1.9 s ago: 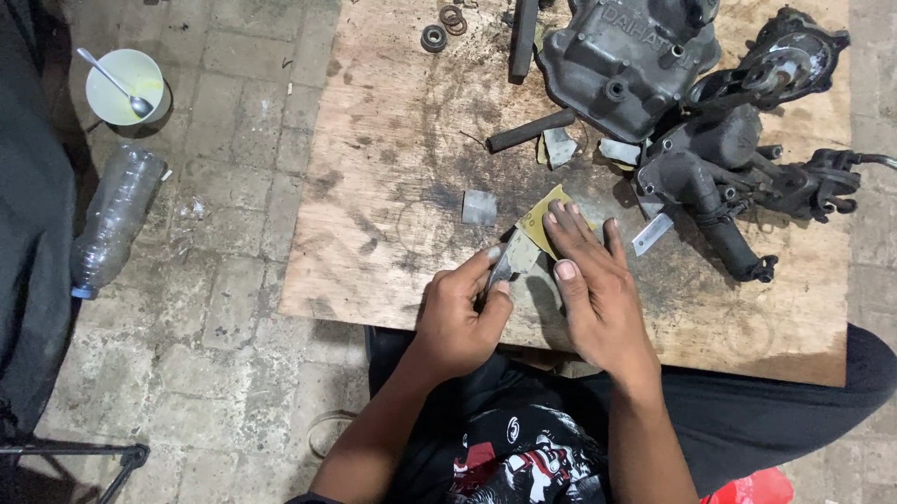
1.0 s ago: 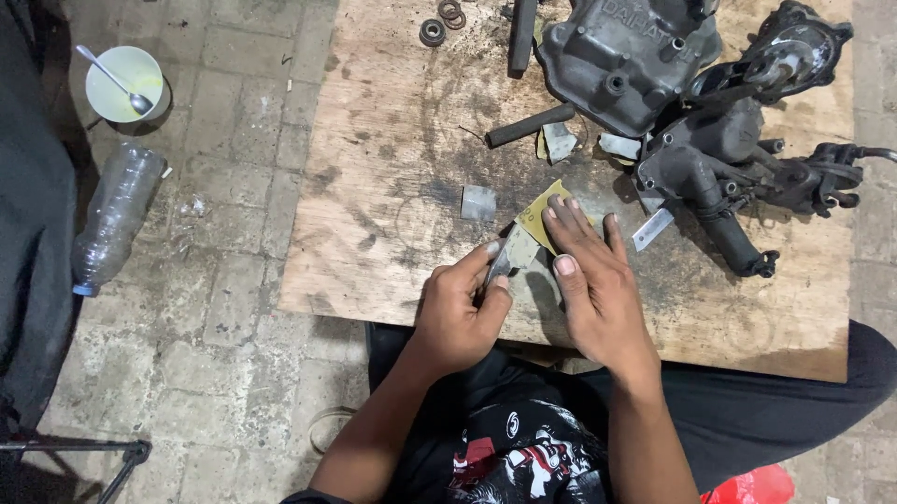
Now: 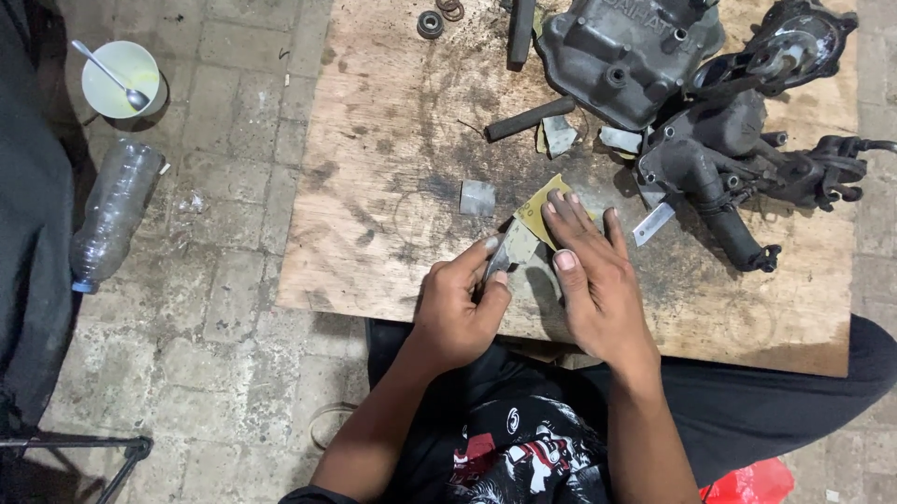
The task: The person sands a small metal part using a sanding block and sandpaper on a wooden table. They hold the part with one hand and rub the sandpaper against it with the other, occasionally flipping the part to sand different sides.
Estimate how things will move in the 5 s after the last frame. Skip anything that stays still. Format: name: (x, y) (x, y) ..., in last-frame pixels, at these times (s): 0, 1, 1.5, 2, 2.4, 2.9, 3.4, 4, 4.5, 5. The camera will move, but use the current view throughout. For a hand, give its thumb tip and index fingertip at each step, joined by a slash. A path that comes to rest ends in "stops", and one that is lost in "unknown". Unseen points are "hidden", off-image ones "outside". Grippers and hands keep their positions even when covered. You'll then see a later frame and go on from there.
yellow-backed sandpaper piece: (551, 210) (552, 208) (518, 233) (555, 207) (544, 214) (551, 216) (550, 215) (552, 215) (550, 219) (537, 216)
left hand: (498, 278)/(507, 241) (499, 279)/(508, 242) (494, 281)/(505, 270) (497, 279)/(502, 246) (497, 280)/(507, 249) (497, 281)/(500, 249) (499, 281)/(506, 255) (497, 281)/(505, 249) stops
right hand: (563, 251)/(541, 208) (563, 250)/(541, 208) (534, 290)/(509, 239) (555, 261)/(550, 200) (542, 272)/(542, 209) (546, 270)/(543, 214) (548, 269)/(542, 215) (547, 268)/(542, 215) (546, 275)/(541, 215) (552, 265)/(537, 213)

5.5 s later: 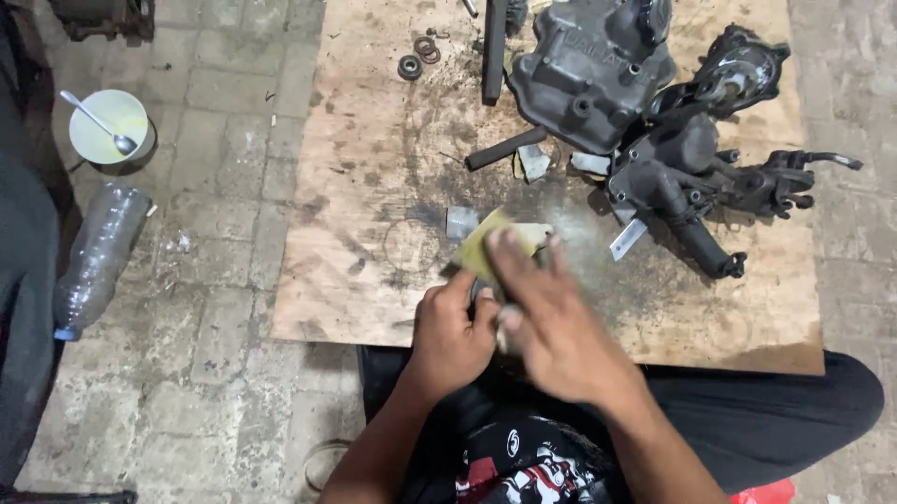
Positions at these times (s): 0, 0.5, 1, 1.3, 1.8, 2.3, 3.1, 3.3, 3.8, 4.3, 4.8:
small metal bracket with holes: (510, 249) (502, 267) (508, 264) (517, 251) (503, 269) (489, 275) (509, 257) stops
yellow-backed sandpaper piece: (493, 246) (521, 226) (503, 257) (493, 263) (516, 238) (514, 251) (563, 231) (556, 233) (559, 228) (553, 238) (541, 241)
left hand: (484, 293)/(492, 280) (482, 298)/(493, 286) (484, 303)/(493, 298) (483, 304)/(490, 306) (491, 302)/(497, 299) (485, 297)/(499, 289) (486, 295)/(494, 265) (487, 295)/(494, 265) (487, 299)/(493, 267) (489, 301)/(500, 284) (488, 302)/(502, 285)
right hand: (505, 310)/(489, 242) (548, 261)/(545, 198) (534, 298)/(507, 240) (521, 300)/(494, 253) (532, 273)/(524, 231) (528, 260)/(530, 242) (569, 242)/(577, 231) (562, 245)/(574, 208) (560, 250)/(565, 202) (542, 259)/(538, 240) (542, 271)/(530, 251)

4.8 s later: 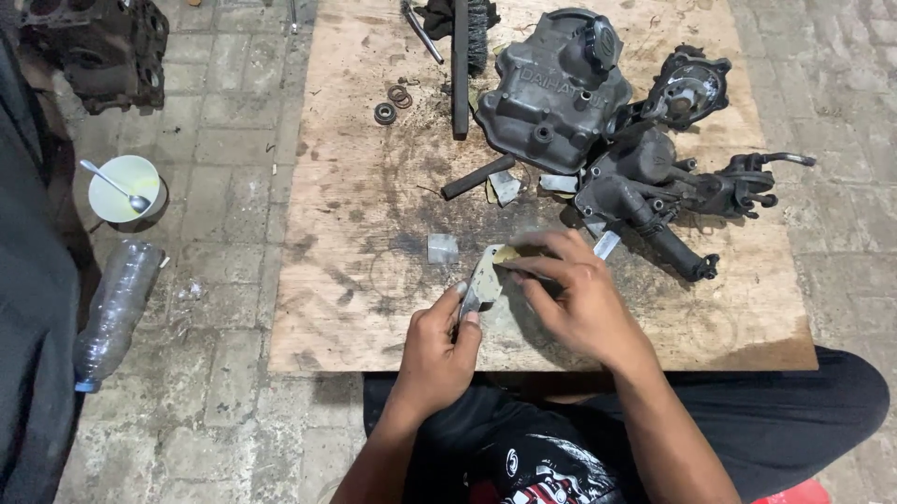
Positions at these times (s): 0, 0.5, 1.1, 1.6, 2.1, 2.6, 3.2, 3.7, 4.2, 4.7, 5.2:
yellow-backed sandpaper piece: (516, 258) (513, 258) (502, 256) (492, 277) (473, 296) (473, 297) (471, 296) (467, 299) (488, 277) (492, 262) (499, 261)
left hand: (471, 319)/(484, 302) (471, 320)/(485, 303) (468, 318)/(475, 287) (467, 318)/(473, 286) (466, 319)/(479, 289) (463, 321)/(482, 294) (464, 320)/(475, 286) stops
right hand: (520, 285)/(506, 268) (504, 268)/(507, 256) (503, 259)/(495, 251) (496, 285)/(492, 281) (483, 299)/(471, 291) (481, 305)/(472, 292) (480, 300)/(470, 292) (477, 303)/(467, 294) (490, 289)/(487, 279) (504, 274)/(496, 262) (503, 271)/(494, 259)

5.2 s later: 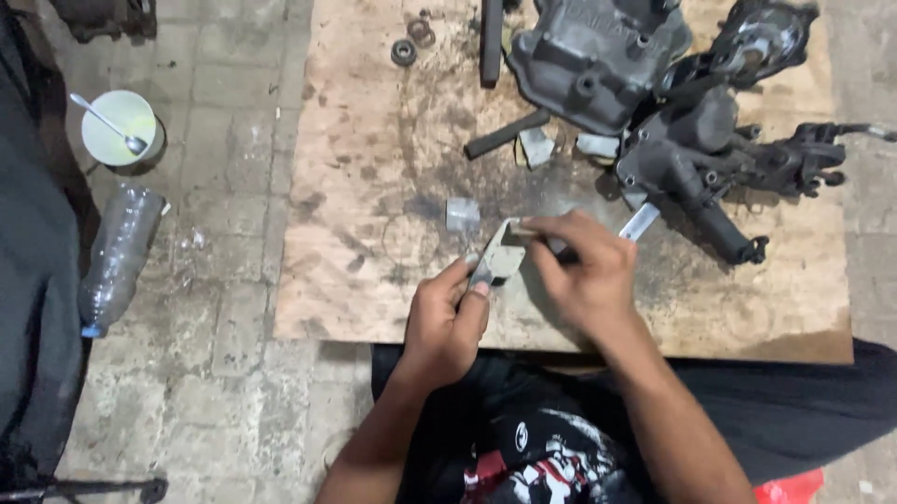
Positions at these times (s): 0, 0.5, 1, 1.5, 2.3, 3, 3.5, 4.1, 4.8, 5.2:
yellow-backed sandpaper piece: (528, 230) (563, 244) (543, 234) (513, 259) (493, 271) (507, 247) (483, 277) (493, 267) (518, 250) (494, 287)
left hand: (478, 290)/(495, 257) (478, 293)/(499, 259) (478, 287)/(499, 267) (478, 289)/(495, 288) (481, 288)/(498, 290) (478, 290)/(498, 295) (479, 290)/(497, 298) (479, 284)/(502, 290) stops
right hand: (532, 241)/(524, 228) (549, 237)/(555, 226) (528, 243)/(538, 234) (521, 266)/(514, 260) (511, 274)/(499, 273) (519, 251)/(514, 251) (498, 279)/(486, 274) (512, 269)/(498, 263) (539, 259)/(523, 239) (513, 290)/(494, 275)

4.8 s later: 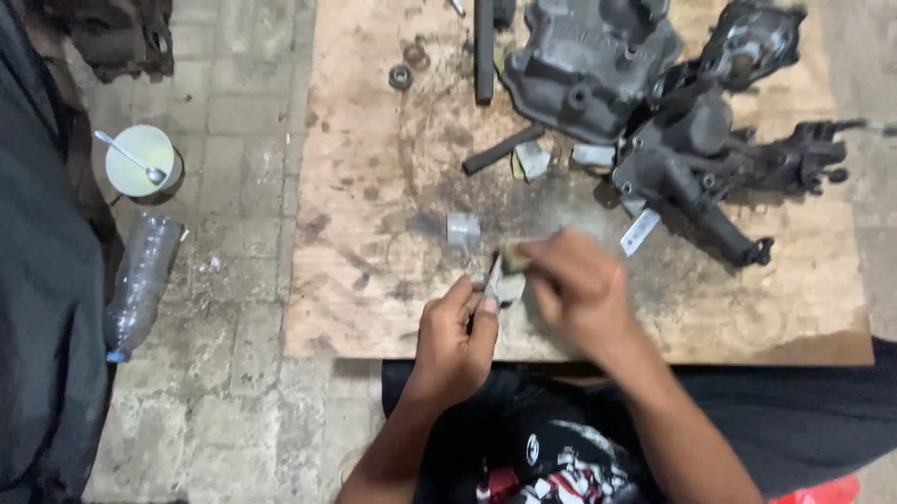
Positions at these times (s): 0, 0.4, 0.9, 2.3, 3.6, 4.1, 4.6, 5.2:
small metal bracket with holes: (503, 281) (510, 258) (503, 277) (505, 271) (510, 257) (506, 270) stops
yellow-backed sandpaper piece: (516, 258) (493, 295) (531, 255) (523, 246) (503, 284) (509, 264) (517, 254) (508, 263)
right hand: (537, 265)/(520, 247) (513, 297)/(492, 284) (525, 266)/(525, 259) (528, 249)/(509, 235) (516, 287)/(499, 267) (516, 273)/(506, 250) (527, 266)/(516, 244) (513, 270)/(503, 248)

